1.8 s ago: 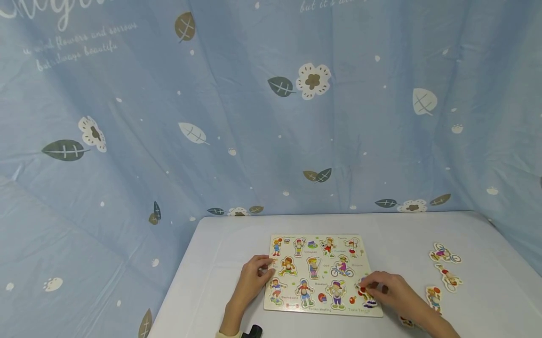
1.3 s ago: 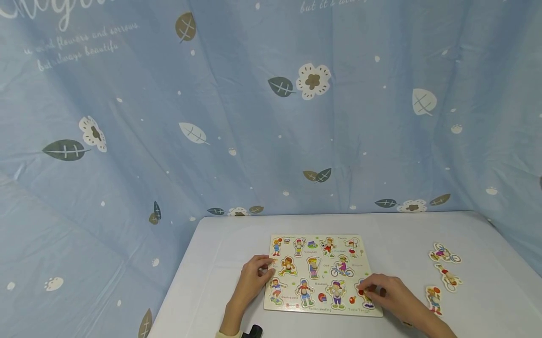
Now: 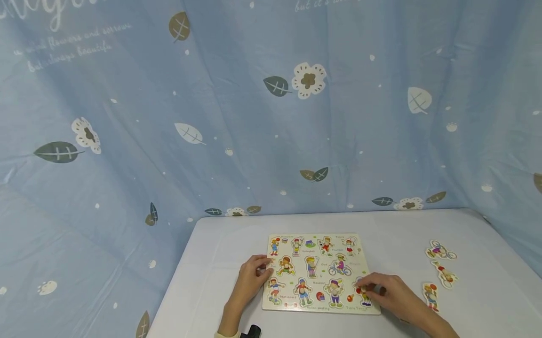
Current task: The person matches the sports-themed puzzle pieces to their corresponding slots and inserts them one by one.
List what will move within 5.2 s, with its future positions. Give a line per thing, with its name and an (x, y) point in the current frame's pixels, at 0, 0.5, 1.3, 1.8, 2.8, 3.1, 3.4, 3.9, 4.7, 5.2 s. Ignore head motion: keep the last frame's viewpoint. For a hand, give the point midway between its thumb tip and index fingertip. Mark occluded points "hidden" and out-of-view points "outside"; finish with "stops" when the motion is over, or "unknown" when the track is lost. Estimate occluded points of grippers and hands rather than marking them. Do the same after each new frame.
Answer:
skateboarder puzzle piece: (409, 317) (409, 317) (409, 317) (409, 317) (411, 316) (409, 317) (406, 314) (394, 298) (358, 280) (331, 284)
right hand: (362, 295) (378, 293) (399, 309) (402, 313) (405, 316) (405, 316) (402, 312) (389, 296) (351, 275) (323, 276)

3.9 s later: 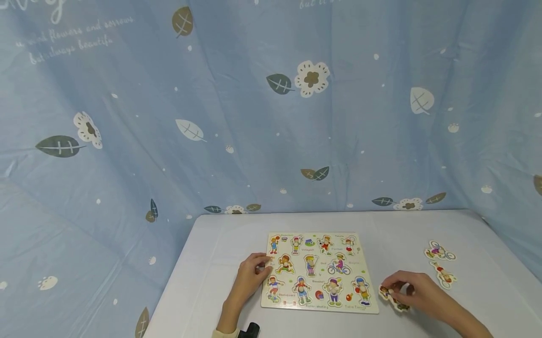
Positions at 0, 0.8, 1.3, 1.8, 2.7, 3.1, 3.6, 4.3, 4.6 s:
skateboarder puzzle piece: (393, 298) (357, 279) (330, 282) (303, 286) (275, 290) stops
right hand: (387, 296) (350, 274) (322, 275) (298, 278) (271, 285) (269, 286) stops

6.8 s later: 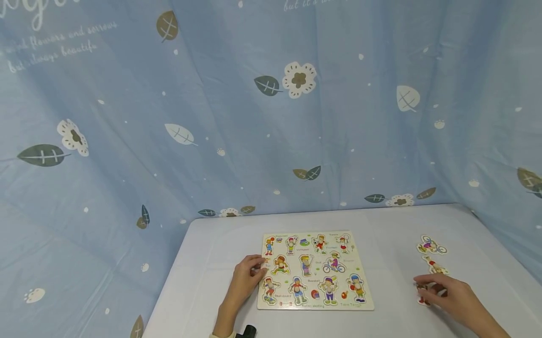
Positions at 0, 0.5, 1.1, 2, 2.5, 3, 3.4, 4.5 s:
basketball player puzzle piece: (423, 291) (423, 291) (423, 290) (420, 290) (406, 283) (383, 268) (361, 254) (309, 248)
right hand: (419, 292) (422, 295) (421, 296) (419, 294) (404, 285) (381, 269) (358, 255) (305, 250)

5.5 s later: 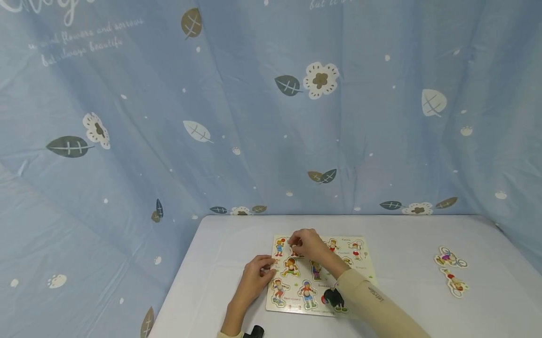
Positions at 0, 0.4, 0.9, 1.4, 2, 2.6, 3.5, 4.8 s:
basketball player puzzle piece: (294, 249) (284, 249) (279, 249) stops
right hand: (289, 248) (281, 250) (276, 248) (275, 249) (276, 250) (275, 253) (296, 254) (372, 269)

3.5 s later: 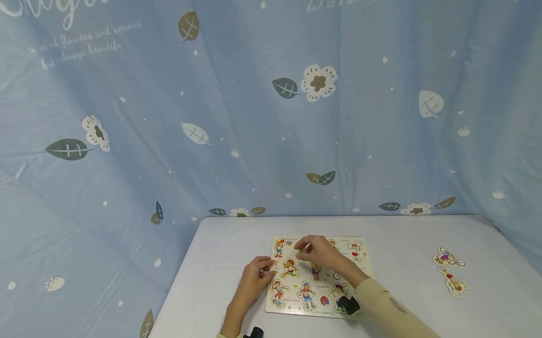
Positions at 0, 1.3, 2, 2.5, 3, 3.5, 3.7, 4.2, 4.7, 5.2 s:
tennis player puzzle piece with red shorts: (453, 283) (453, 283) (453, 283) (453, 283) (455, 284) (454, 283) (454, 284) (455, 285) (460, 287) (464, 289)
right hand: (295, 255) (371, 269) (440, 280) (456, 284) (455, 284) (454, 284) (455, 285) (456, 285) (461, 286) (464, 286)

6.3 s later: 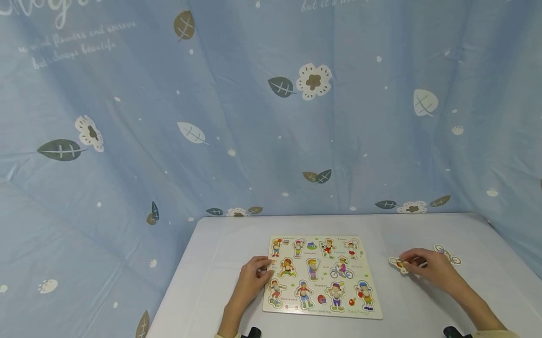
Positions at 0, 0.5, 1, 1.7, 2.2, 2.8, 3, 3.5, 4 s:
tennis player puzzle piece with red shorts: (401, 266) (378, 255) (363, 249) (353, 249) stops
right hand: (404, 266) (381, 257) (365, 253) (351, 249) stops

